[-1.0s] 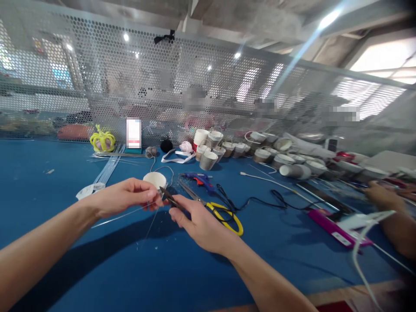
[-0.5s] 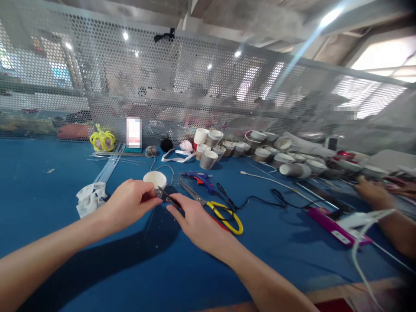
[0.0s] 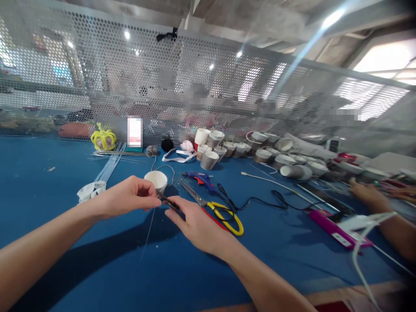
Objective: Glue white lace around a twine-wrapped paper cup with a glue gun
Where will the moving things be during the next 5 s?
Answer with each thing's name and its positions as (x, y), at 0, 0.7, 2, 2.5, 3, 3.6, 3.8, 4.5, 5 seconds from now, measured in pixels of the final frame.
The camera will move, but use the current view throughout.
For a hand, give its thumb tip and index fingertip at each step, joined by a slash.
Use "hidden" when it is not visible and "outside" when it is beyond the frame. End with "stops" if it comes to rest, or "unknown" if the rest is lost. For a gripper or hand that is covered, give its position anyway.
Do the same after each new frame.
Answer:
black-handled pliers: (171, 205) (171, 201) (171, 201) (173, 202) (173, 200) (174, 196) (173, 197) (170, 202) (173, 199)
thin metal wire strands: (156, 205) (160, 193) (158, 200) (163, 197) (158, 200) (160, 198) (158, 200) (160, 194) (157, 199)
left hand: (161, 201)/(151, 206) (157, 196)/(150, 203) (162, 195)/(158, 204) (165, 203)/(155, 206) (160, 199)/(160, 205) (165, 193)/(161, 206) (165, 195)/(158, 205) (159, 199)/(150, 207) (163, 195)/(155, 204)
right hand: (165, 210)/(160, 203) (167, 206)/(165, 202) (167, 208)/(165, 215) (167, 207)/(163, 204) (169, 206)/(168, 214) (170, 202)/(163, 203) (168, 204)/(163, 204) (167, 208)/(166, 203) (169, 206)/(161, 201)

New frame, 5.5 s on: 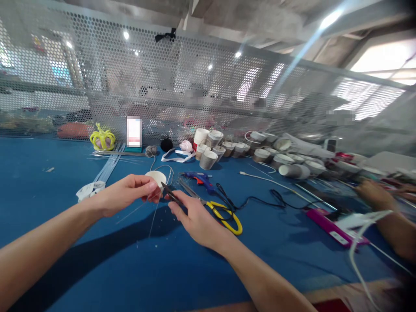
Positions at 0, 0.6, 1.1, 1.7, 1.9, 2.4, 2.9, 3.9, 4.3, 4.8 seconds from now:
left hand: (162, 188)/(157, 202) (158, 196)/(148, 206) (167, 205)/(153, 209) (162, 198)/(150, 202) (160, 190)/(162, 201) (158, 196)/(155, 211) (164, 195)/(152, 202) (158, 194)/(158, 204) (160, 202)/(149, 206) (162, 198)/(152, 202)
right hand: (167, 202)/(161, 199) (166, 203)/(164, 199) (166, 203)/(163, 203) (164, 208)/(159, 204) (166, 205)/(162, 209) (165, 209)/(158, 206) (166, 203)/(162, 199) (167, 203)/(163, 208) (167, 204)/(164, 199) (164, 206)/(160, 201)

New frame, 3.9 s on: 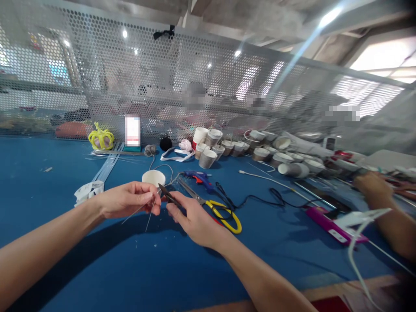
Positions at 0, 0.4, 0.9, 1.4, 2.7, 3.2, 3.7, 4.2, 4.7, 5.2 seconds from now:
left hand: (157, 194)/(157, 204) (159, 202)/(148, 206) (161, 198)/(151, 202) (158, 192)/(164, 205) (160, 200)/(150, 207) (159, 196)/(157, 206) (156, 196)/(149, 204) (161, 192)/(156, 202) (156, 193)/(159, 209) (162, 196)/(148, 209)
right hand: (166, 203)/(162, 207) (166, 204)/(163, 198) (163, 206)/(159, 200) (164, 205)/(160, 208) (165, 204)/(162, 200) (165, 203)/(163, 212) (165, 202)/(164, 199) (164, 204)/(159, 200) (165, 205)/(159, 207) (164, 206)/(158, 201)

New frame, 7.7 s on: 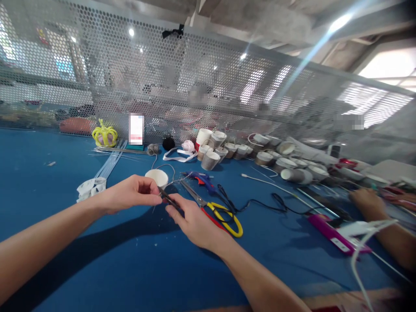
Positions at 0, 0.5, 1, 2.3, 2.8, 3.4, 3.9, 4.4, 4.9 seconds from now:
left hand: (164, 198)/(155, 200) (168, 196)/(155, 207) (165, 187)/(159, 201) (158, 195)/(152, 201) (160, 196)/(150, 199) (167, 195)/(154, 207) (164, 184)/(161, 201) (159, 190)/(152, 200) (164, 191)/(157, 203)
right hand: (165, 205)/(160, 204) (167, 204)/(162, 204) (169, 200)/(163, 203) (167, 201)/(165, 200) (164, 206)/(160, 202) (165, 205)/(160, 204) (168, 202)/(163, 205) (166, 201)/(163, 204) (169, 201)/(167, 209)

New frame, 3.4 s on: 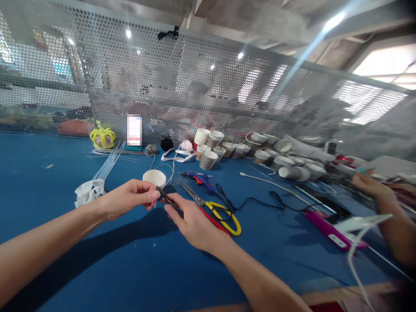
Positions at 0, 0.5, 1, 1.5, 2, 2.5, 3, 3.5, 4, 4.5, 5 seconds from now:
left hand: (164, 195)/(151, 207) (161, 184)/(159, 201) (157, 190)/(149, 200) (160, 191)/(155, 203) (160, 188)/(154, 200) (164, 194)/(153, 204) (160, 188)/(160, 201) (156, 193)/(151, 202) (161, 196)/(156, 204) (156, 193)/(151, 200) (158, 199)/(149, 205)
right hand: (163, 205)/(158, 204) (165, 202)/(161, 205) (164, 201)/(161, 204) (166, 201)/(165, 209) (166, 199)/(163, 204) (167, 200)/(165, 206) (168, 198)/(166, 207) (166, 199)/(163, 203) (166, 200)/(165, 210) (165, 199)/(163, 201) (162, 206)/(159, 206)

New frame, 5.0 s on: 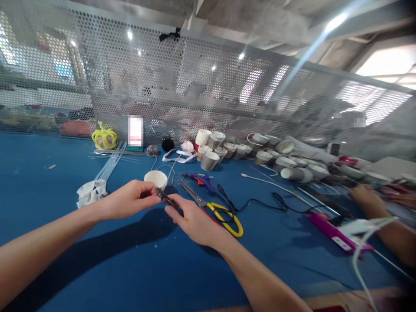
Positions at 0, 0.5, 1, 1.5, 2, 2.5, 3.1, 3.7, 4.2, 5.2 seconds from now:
black-handled pliers: (169, 200) (169, 199) (172, 196) (168, 201) (171, 214) (177, 195) (178, 195) (176, 196) (174, 196) (173, 195)
thin metal wire strands: (163, 189) (163, 187) (165, 187) (159, 190) (147, 186) (160, 185) stops
left hand: (160, 199)/(151, 206) (162, 191)/(160, 204) (160, 192)/(155, 198) (155, 193)/(152, 196) (152, 190)/(156, 197) (155, 186)/(153, 195) (157, 190)/(157, 197) (155, 186)/(159, 186) (157, 189)/(161, 190) (158, 187)/(160, 194)
right hand: (164, 207)/(161, 207) (166, 205)/(162, 210) (167, 201)/(162, 200) (164, 204)/(162, 210) (168, 219)/(157, 226) (171, 200)/(169, 189) (173, 199)/(171, 192) (171, 201)/(169, 192) (169, 201)/(168, 198) (168, 200)/(168, 209)

